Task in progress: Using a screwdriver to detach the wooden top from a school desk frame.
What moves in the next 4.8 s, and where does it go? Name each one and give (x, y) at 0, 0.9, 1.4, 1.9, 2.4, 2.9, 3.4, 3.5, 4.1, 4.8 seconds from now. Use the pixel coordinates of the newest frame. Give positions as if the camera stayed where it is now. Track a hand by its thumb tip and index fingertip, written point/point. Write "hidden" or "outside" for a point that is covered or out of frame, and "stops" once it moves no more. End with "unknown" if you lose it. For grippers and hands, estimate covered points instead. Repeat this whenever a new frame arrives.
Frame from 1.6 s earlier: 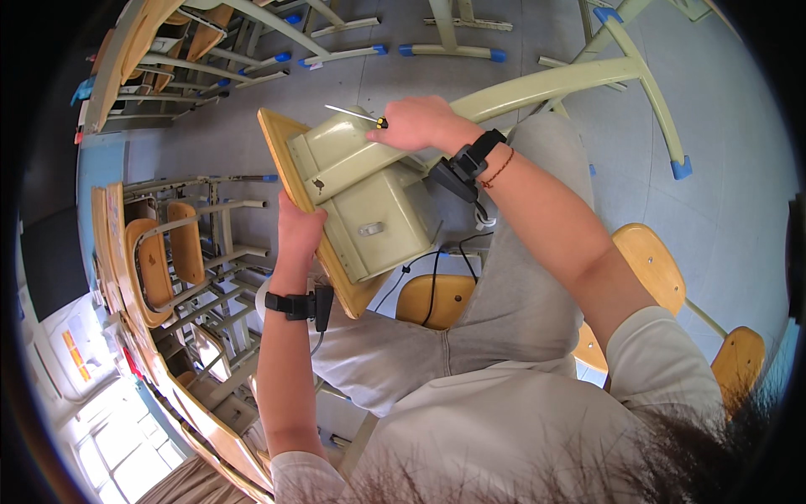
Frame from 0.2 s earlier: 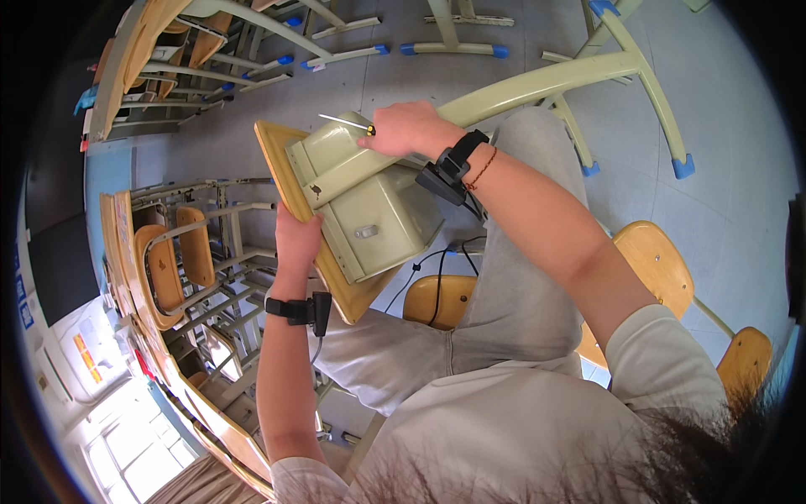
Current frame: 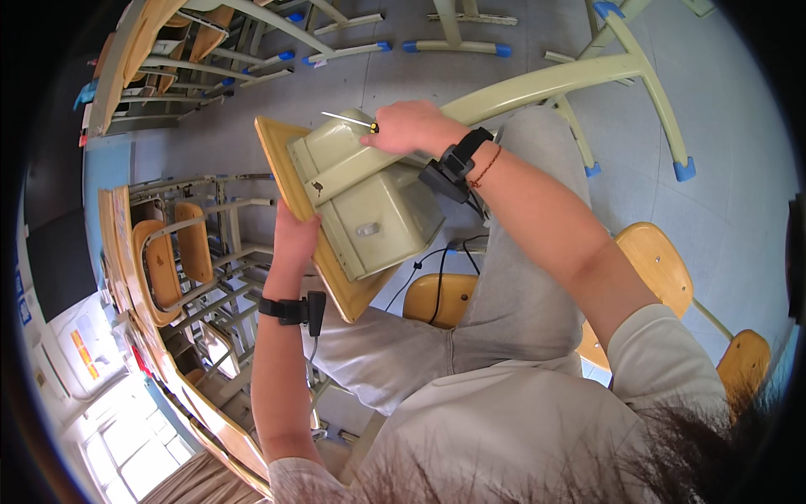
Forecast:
yellow and black screwdriver: (369, 126) (375, 126) (376, 127) (375, 129) (376, 129) (387, 128) (385, 129) stops
right hand: (366, 138)/(394, 131) (369, 139)/(400, 132) (370, 139)/(401, 133) (369, 141)/(399, 133) (375, 142)/(398, 134) (379, 139)/(415, 137) unknown

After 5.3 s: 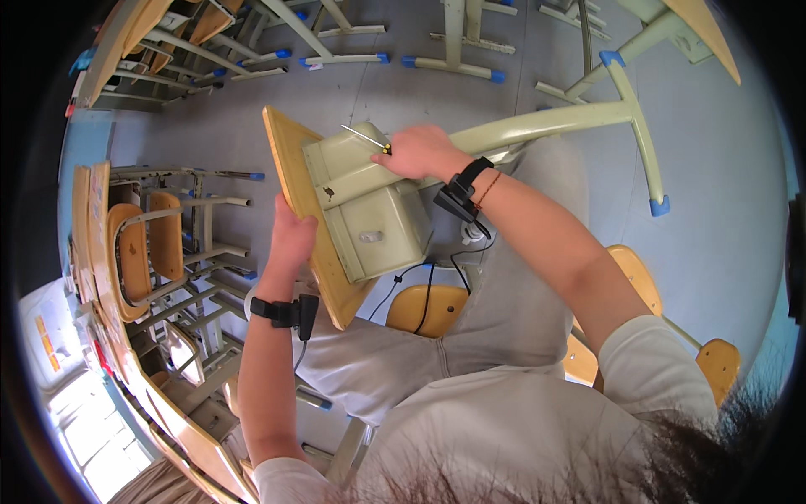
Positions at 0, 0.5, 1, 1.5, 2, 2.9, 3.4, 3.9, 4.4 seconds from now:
wooden desk top: (314, 220) (311, 221) (306, 223) (292, 236) (302, 240) stops
pale green desk frame with tray: (371, 202) (388, 188) (410, 151) (429, 109) (423, 51) (421, 54) (479, 58) (515, 67) (533, 72)
yellow and black screwdriver: (383, 147) (423, 125) (478, 66) (560, 4) (609, 12) hidden hidden hidden hidden
left hand: (311, 217)/(299, 188) (313, 219)/(300, 179) (301, 219)/(289, 186) (275, 241)/(268, 211) (269, 251)/(267, 223) (267, 263)/(262, 234) stops
right hand: (381, 157)/(408, 160) (411, 135)/(456, 138) (461, 75)/(490, 89) outside/(525, 3) outside outside outside (639, 18)/(615, 15) (652, 29)/(629, 25)

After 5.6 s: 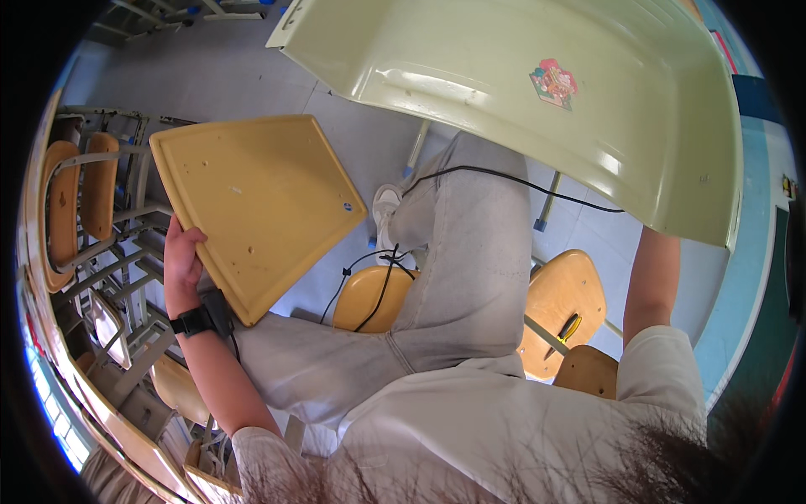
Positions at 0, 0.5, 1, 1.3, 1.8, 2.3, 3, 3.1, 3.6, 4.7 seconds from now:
pale green desk frame with tray: (535, 82) (530, 74) (537, 77) (540, 84) (540, 88) (539, 91) (553, 96) (554, 93) (574, 84) (539, 115)
right hand: (659, 88)/(639, 78) (656, 86)/(636, 78) (655, 89)/(635, 81) (655, 96)/(635, 88) (653, 107)/(634, 99) (650, 114)/(631, 107) (644, 121)/(625, 116) (644, 125)/(625, 120) (668, 160)/(651, 155) unknown

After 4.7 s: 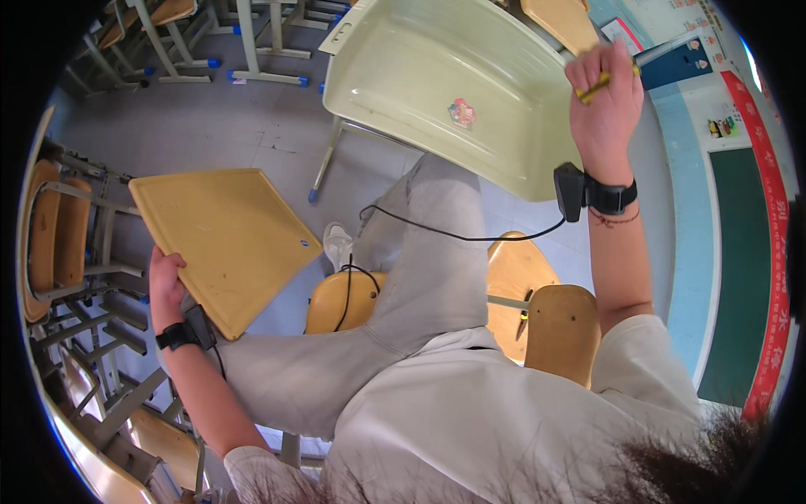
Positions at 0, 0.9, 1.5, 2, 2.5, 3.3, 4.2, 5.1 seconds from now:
wooden desk top: (227, 239) (227, 239) (227, 236) (225, 235) (227, 235) (231, 236) (246, 198) (165, 155)
yellow and black screwdriver: (623, 72) hidden hidden outside (306, 55) (201, 178) (211, 162) (140, 8)
left hand: (190, 252)/(185, 223) (193, 250)/(187, 221) (195, 248)/(187, 220) (196, 251)/(187, 221) (195, 248)/(185, 219) (213, 221)/(208, 207) (217, 197)/(220, 189) (206, 204)/(210, 210)

